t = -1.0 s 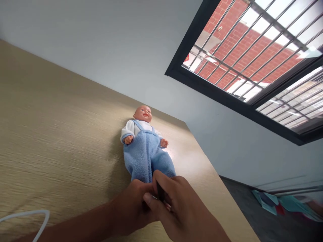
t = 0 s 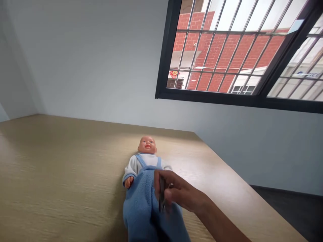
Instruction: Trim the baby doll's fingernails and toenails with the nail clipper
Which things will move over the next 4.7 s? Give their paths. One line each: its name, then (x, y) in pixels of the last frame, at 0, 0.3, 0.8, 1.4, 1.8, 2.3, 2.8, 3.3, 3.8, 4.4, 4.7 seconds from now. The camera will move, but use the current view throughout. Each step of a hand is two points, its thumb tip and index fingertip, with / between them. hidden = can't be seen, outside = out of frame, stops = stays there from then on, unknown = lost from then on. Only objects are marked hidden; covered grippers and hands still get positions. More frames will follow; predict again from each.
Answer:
metal nail clipper: (162, 194) (144, 164) (145, 171) (143, 168) (142, 167) (141, 173) (144, 172) (137, 172) (144, 170) (144, 175) (138, 172)
baby doll in blue overalls: (147, 192) (147, 192) (147, 183) (142, 174) (140, 177) (139, 181) (140, 181) stops
left hand: (152, 233)/(157, 222) (131, 192)/(132, 173) (138, 169)/(137, 168) (138, 168)/(140, 166) (138, 171)/(140, 168) (138, 173)/(141, 168) (139, 170)/(142, 166) (138, 170)/(142, 166) (140, 171)/(141, 170) (140, 172)/(140, 171) (140, 171)/(140, 172)
right hand: (164, 189)/(159, 188) (142, 158)/(145, 164) (144, 163)/(145, 168) (138, 172)/(141, 167) (137, 171)/(138, 168) (136, 172)/(138, 174) (140, 175)/(140, 169) (138, 175)/(137, 181) (141, 177)/(139, 170) (141, 176)/(136, 177) (144, 177)/(134, 177)

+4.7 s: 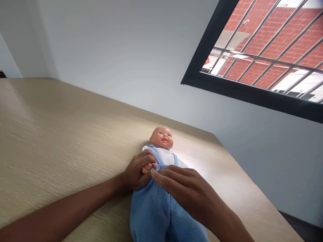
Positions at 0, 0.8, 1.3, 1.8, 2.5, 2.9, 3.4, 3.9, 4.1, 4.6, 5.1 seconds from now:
metal nail clipper: (155, 173) (162, 183) (159, 185) (151, 176) (163, 175) (160, 179) (151, 173) (147, 174) (172, 168) (233, 192) (229, 200)
baby doll in blue overalls: (159, 190) (158, 192) (157, 193) (157, 193) (158, 190) (159, 192) (159, 192) (159, 195) (164, 191) (175, 195) (173, 191)
left hand: (155, 169)/(155, 170) (155, 168)/(154, 170) (154, 167)/(154, 170) (155, 166)/(154, 169) (157, 165)/(156, 165) (157, 162)/(155, 164) (156, 162)/(155, 164) (156, 163)/(152, 166) (157, 174)/(150, 171) (172, 174)/(167, 169) (209, 194)/(204, 192)
right hand: (163, 181)/(150, 178) (159, 183)/(154, 178) (158, 181)/(152, 180) (160, 186)/(148, 180) (159, 179)/(160, 170) (157, 178)/(156, 175) (163, 184)/(151, 177) (159, 186)/(147, 179) (170, 170)/(169, 162) (226, 188)/(214, 181) (224, 205)/(225, 196)

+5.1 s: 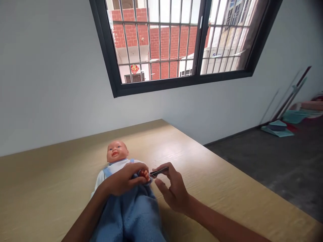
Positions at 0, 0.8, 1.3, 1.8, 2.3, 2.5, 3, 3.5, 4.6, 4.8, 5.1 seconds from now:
metal nail clipper: (158, 173) (155, 175) (152, 179) (147, 188) (144, 187) (142, 187) (154, 183) (148, 188) (150, 183) (150, 183) (149, 180)
baby doll in blue overalls: (126, 199) (126, 198) (124, 200) (124, 201) (122, 204) stops
right hand: (155, 179)/(156, 171) (150, 180)/(152, 174) (147, 183)/(148, 181) (142, 192)/(144, 185) (140, 186)/(143, 187) (138, 184)/(140, 182) (146, 188)/(150, 180) (142, 192)/(147, 184) (141, 188)/(149, 184) (143, 186)/(148, 186) (142, 184)/(146, 184)

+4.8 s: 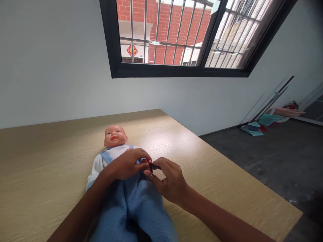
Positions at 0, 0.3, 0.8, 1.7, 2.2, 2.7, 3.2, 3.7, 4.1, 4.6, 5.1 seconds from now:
metal nail clipper: (154, 168) (154, 166) (152, 165) (144, 170) (171, 150) (172, 166) (182, 228) outside outside outside (155, 237)
baby doll in blue overalls: (125, 187) (125, 188) (125, 190) (126, 191) (135, 204) (135, 204) (119, 179) (108, 175) stops
left hand: (149, 164)/(153, 166) (149, 164)/(152, 167) (146, 165)/(151, 168) (146, 165)/(151, 166) (146, 189)/(162, 174) unknown
right hand: (147, 171)/(152, 171) (147, 168)/(150, 169) (146, 170)/(150, 167) (143, 174)/(141, 175) (162, 145)/(161, 144) (166, 171)/(170, 166) outside/(178, 218) outside/(151, 241) outside outside/(147, 237) outside/(148, 229)

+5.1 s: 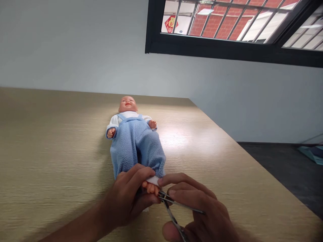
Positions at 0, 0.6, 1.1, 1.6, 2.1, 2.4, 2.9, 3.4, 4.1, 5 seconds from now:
metal nail clipper: (174, 208) (170, 216) (168, 211) (165, 203) (153, 202) (147, 212) (150, 224) (149, 225) (153, 189) (138, 174)
baby doll in blue overalls: (134, 139) (132, 141) (124, 144) (120, 143) (114, 143) (114, 145) (117, 144) (117, 146) (116, 147) (112, 149)
left hand: (158, 198)/(155, 177) (162, 200)/(158, 180) (156, 198)/(157, 180) (156, 199)/(157, 183) (150, 199)/(153, 193) (149, 199)/(153, 190) (153, 191)/(157, 184) (153, 190)/(157, 183) (153, 191)/(157, 184) (147, 191)/(152, 184)
right hand: (163, 237)/(168, 198) (157, 233)/(165, 206) outside/(163, 198) (154, 224)/(161, 200) (147, 210)/(150, 211) (142, 210)/(141, 216) (143, 235)/(151, 213) (143, 220)/(146, 212) (142, 198)/(150, 199) (126, 178)/(144, 188)

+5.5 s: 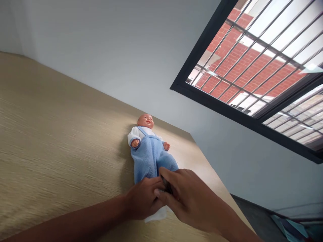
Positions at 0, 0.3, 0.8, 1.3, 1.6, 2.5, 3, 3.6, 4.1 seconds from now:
metal nail clipper: (166, 186) (176, 174) (179, 190) (180, 196) (180, 194) (184, 185) (187, 194) (182, 203) (181, 207)
baby doll in blue overalls: (150, 155) (149, 154) (155, 153) (153, 151) (159, 151) (161, 151) (161, 152) (156, 153) (155, 152)
left hand: (166, 193)/(169, 196) (169, 197)/(171, 192) (160, 208)/(155, 187) (151, 185)/(156, 178) (157, 171)/(163, 170) (172, 192)/(168, 184) (175, 202)/(167, 185) (174, 203)/(164, 189) (172, 202)/(163, 190)
right hand: (162, 190)/(171, 193) (172, 180)/(174, 182) (178, 199)/(174, 186) (180, 206)/(175, 191) (176, 204)/(175, 190) (183, 195)/(185, 182) (188, 208)/(188, 189) (176, 214)/(175, 199) (177, 214)/(175, 204)

